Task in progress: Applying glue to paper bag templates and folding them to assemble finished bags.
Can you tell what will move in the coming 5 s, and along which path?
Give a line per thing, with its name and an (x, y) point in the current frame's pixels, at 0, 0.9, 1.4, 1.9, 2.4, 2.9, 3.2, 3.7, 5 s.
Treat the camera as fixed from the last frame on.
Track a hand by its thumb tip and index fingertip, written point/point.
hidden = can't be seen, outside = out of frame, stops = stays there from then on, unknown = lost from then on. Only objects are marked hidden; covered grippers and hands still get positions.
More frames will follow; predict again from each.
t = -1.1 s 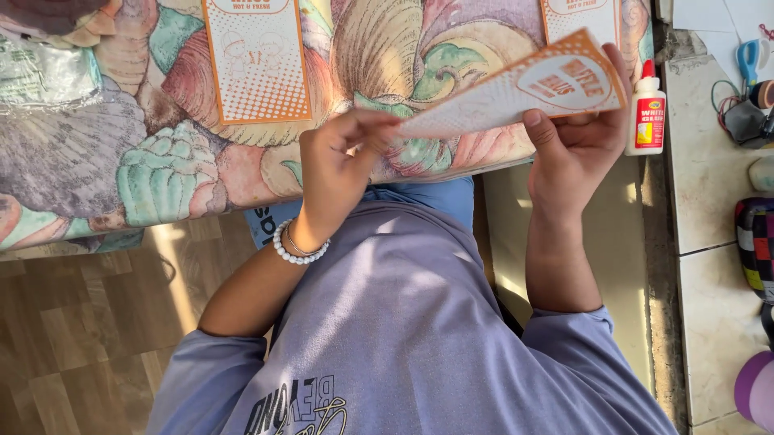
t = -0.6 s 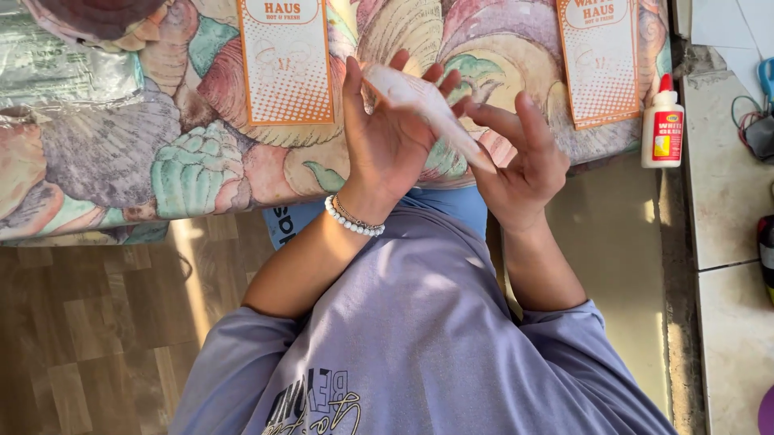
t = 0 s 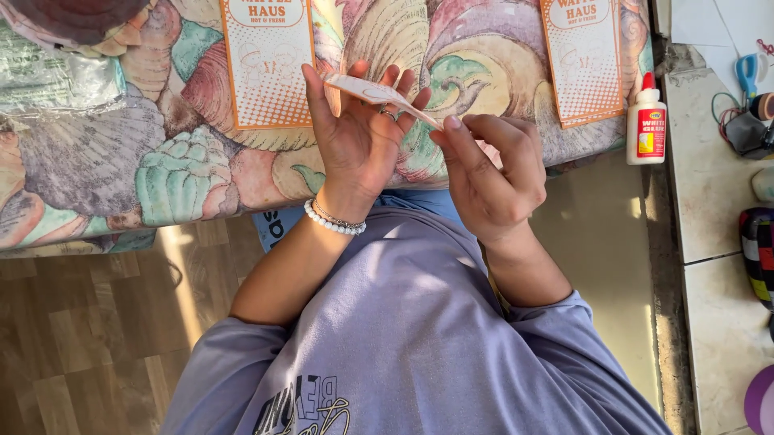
orange and white Waffle Haus paper bag: (389, 99) (391, 102) (402, 104) (373, 83) (379, 73) (375, 63) (370, 56) (388, 59) (353, 59)
left hand: (305, 71)/(362, 73) (305, 84)/(350, 99) (306, 82)/(354, 92) (309, 60)/(341, 48) (352, 61)/(299, 9) (358, 57)/outside (359, 54)/outside (373, 70)/(303, 10) (306, 22)/outside
right hand: (442, 127)/(450, 122) (435, 131)/(448, 124) (443, 124)/(446, 120) (417, 149)/(438, 109) (415, 122)/(435, 106) (396, 137)/(420, 91) (416, 129)/(443, 116) (437, 113)/(462, 95) (370, 155)/(373, 115)

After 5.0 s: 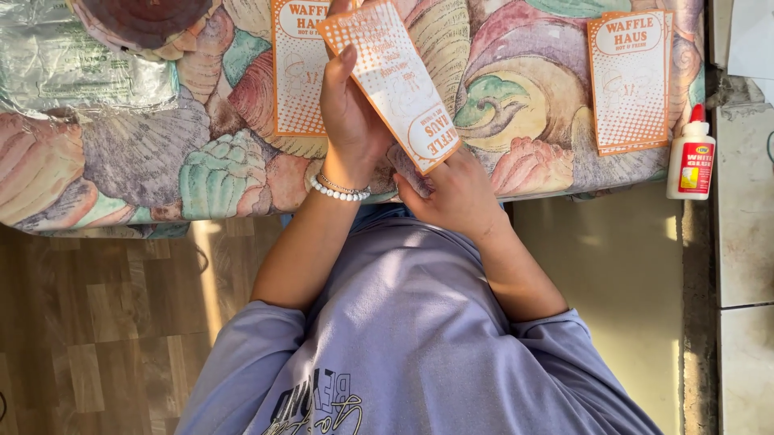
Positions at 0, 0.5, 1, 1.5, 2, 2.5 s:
orange and white Waffle Haus paper bag: (393, 83) (400, 101) (394, 109) (373, 107) (367, 121) (390, 166)
left hand: (353, 48)/(350, 5) (380, 57)/(367, 25) (330, 49)/(358, 28) (346, 86)/(338, 23) (315, 67)/(343, 66) (315, 93)/(381, 105)
right hand: (400, 175)/(407, 137) (383, 186)/(396, 128) (372, 198)/(386, 130) (360, 203)/(370, 134) (395, 208)/(402, 180) (452, 173)/(461, 158)

